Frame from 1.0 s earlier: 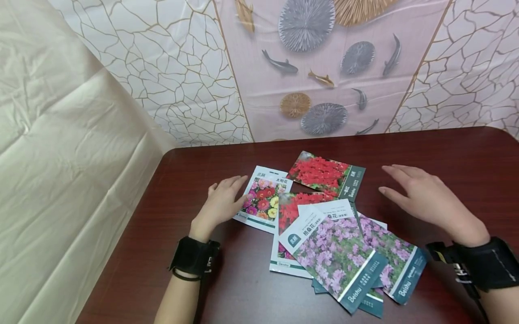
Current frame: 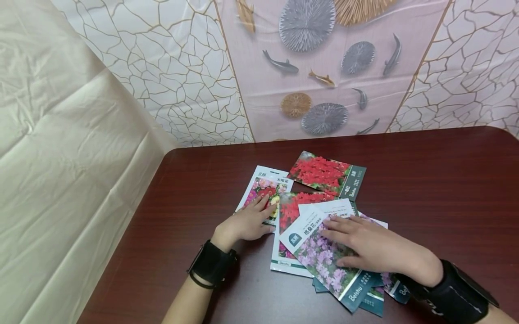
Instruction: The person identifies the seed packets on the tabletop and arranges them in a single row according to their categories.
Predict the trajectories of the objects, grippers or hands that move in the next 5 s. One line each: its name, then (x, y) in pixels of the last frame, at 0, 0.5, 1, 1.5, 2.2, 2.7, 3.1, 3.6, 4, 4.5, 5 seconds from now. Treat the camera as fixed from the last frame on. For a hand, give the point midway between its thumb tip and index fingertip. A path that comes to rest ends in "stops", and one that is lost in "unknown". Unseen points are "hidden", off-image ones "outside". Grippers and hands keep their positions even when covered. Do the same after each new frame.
small white seed packet with multicolored flowers: (264, 198) (257, 197) (234, 194) (214, 193) (190, 195) (182, 196) (177, 197) (175, 197) (174, 198) (172, 198) (170, 199)
left hand: (282, 215) (274, 216) (253, 211) (233, 207) (205, 207) (196, 207) (190, 207) (188, 207) (186, 208) (192, 193) (249, 197)
right hand: (331, 246) (331, 255) (331, 255) (330, 255) (331, 253) (342, 236) (361, 221) (365, 221) (366, 223) (366, 219) (351, 229)

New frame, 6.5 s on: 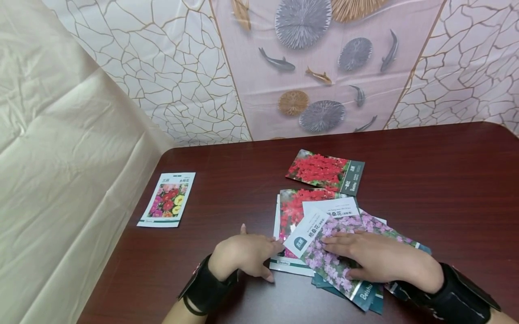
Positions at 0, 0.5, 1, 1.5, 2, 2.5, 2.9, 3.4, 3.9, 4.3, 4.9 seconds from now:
small white seed packet with multicolored flowers: (290, 241) (282, 230) (257, 219) (253, 216) (243, 212) (225, 205) (218, 202) (212, 198) (209, 198) stops
purple flower seed packet: (341, 257) (350, 251) stops
purple flower seed packet: (336, 234) (349, 234) stops
red flower seed packet: (325, 172) (332, 169) stops
red flower seed packet: (315, 207) (330, 203) stops
left hand: (285, 262) (269, 256) (250, 240) (267, 225) (261, 222) (245, 211) (238, 206) (233, 202) (229, 201) unknown
right hand: (336, 262) (346, 256) (347, 254) (341, 247) (351, 241) (368, 216) (388, 201) (404, 191) (415, 186) (413, 189) (410, 191)

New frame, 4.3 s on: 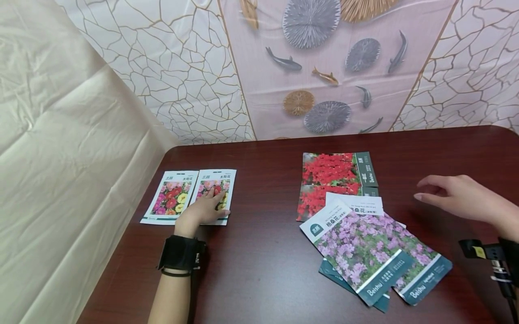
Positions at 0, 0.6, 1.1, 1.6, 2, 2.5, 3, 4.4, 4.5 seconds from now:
right hand: (419, 192) (416, 194) (416, 191) (413, 193) (409, 193) (399, 198) (382, 209) (363, 224) (362, 225)

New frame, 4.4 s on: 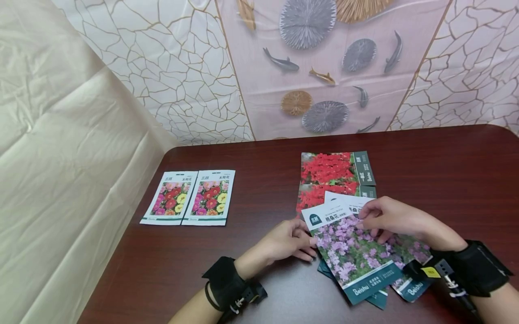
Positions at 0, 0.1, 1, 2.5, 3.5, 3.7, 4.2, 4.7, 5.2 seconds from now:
purple flower seed packet: (349, 248) (349, 248) (329, 229) (290, 185) (261, 186) (258, 189) (257, 195) stops
left hand: (320, 237) (319, 235) (308, 209) (274, 188) (246, 181) (245, 184) (243, 187) (243, 189) (251, 191)
right hand: (361, 223) (360, 224) (358, 223) (371, 194) (391, 182) (396, 180) (398, 184) (397, 187) (395, 190)

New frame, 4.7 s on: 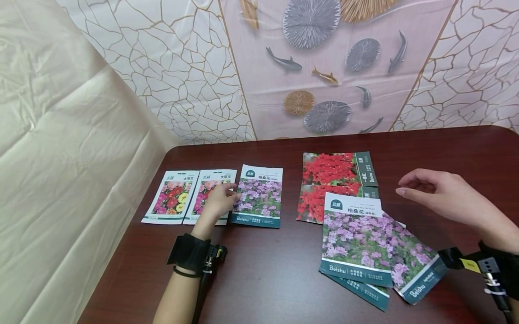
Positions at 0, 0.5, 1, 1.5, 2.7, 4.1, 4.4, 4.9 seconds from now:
left hand: (245, 189) (253, 191) (275, 204) (283, 213) unknown
right hand: (400, 189) (398, 192) (391, 198) (381, 205) stops

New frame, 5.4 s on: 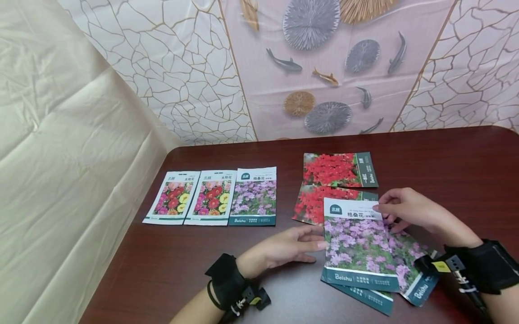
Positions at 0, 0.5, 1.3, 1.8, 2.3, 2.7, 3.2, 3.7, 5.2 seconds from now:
purple flower seed packet: (358, 243) (362, 239) (358, 226) (351, 223) (329, 202) (299, 185) (282, 190) (281, 193) (302, 198)
purple flower seed packet: (401, 256) (401, 256) (401, 256) (401, 256) (401, 256) (401, 256) (396, 256) (398, 261) (415, 259)
purple flower seed packet: (362, 282) (362, 282) (362, 282) (362, 282) (362, 282) (362, 282) (361, 271) (363, 268) (370, 257)
red flower seed packet: (340, 170) (340, 170) (340, 170) (340, 170) (340, 170) (340, 170) (340, 170) (344, 168) (356, 160)
red flower seed packet: (336, 208) (336, 208) (336, 208) (336, 208) (336, 208) (336, 208) (341, 209) (350, 207) (375, 202)
left hand: (327, 235) (329, 237) (325, 225) (325, 226) (308, 213) (282, 193) (269, 192) (269, 195) (285, 194)
right hand: (377, 207) (376, 208) (377, 195) (378, 192) (374, 188) (353, 210) (342, 240) (351, 237) (374, 227)

